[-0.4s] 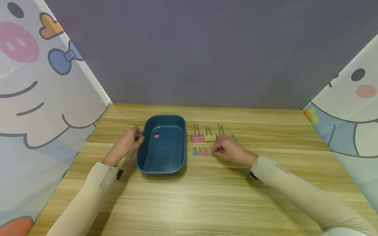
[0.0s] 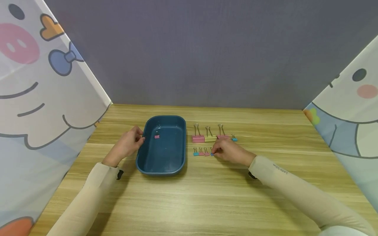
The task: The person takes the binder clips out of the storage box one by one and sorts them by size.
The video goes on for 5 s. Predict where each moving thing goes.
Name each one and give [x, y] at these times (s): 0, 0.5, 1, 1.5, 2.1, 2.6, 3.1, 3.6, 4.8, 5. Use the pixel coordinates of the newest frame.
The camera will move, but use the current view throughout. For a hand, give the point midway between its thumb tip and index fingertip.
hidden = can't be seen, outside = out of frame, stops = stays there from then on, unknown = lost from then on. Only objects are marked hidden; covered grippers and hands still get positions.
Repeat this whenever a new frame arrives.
right hand: [214, 157] [213, 155] [209, 153] [199, 147] [186, 141] [176, 136] [166, 133] [159, 133] [155, 133] [155, 134]

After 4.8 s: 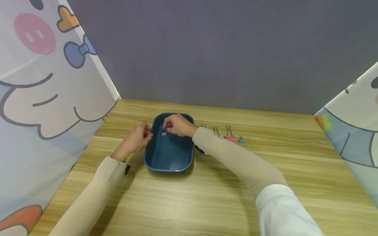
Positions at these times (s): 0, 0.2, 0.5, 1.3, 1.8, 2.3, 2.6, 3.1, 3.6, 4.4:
small pink binder clip: [164, 134] [164, 134] [164, 133] [166, 136] [167, 134] [170, 132] [175, 131] [190, 128] [207, 134] [227, 153]
right hand: [163, 130] [163, 131] [163, 133] [165, 138] [166, 137] [169, 134] [175, 132] [189, 130] [209, 136] [229, 157]

